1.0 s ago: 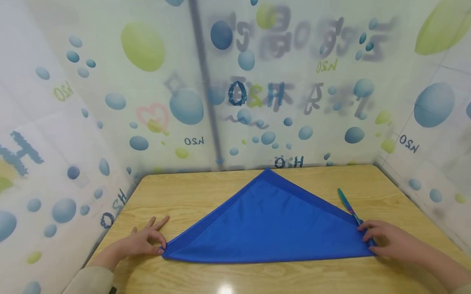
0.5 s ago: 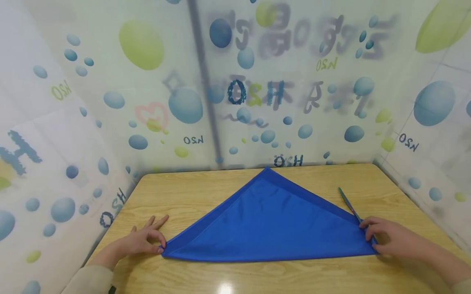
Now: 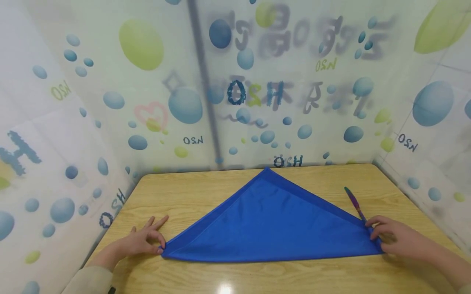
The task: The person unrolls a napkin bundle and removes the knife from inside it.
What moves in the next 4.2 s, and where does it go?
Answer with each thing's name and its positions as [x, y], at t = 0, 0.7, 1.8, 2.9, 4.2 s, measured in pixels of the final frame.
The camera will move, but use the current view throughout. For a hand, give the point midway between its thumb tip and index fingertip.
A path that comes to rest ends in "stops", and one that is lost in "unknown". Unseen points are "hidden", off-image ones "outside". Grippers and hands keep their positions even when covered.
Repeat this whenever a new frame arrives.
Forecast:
right hand: [372, 244] [368, 247] [373, 246] [383, 244] [370, 218]

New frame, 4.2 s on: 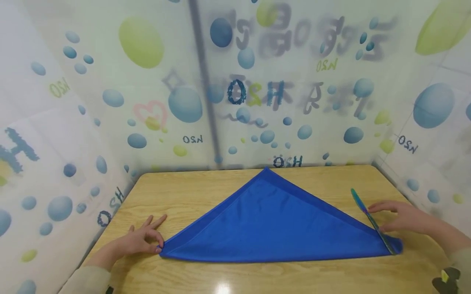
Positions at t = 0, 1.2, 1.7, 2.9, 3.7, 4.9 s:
iridescent table knife: [371, 219] [371, 218] [369, 219] [369, 218] [370, 215] [360, 196]
right hand: [369, 220] [366, 225] [367, 227] [366, 229] [367, 224] [357, 200]

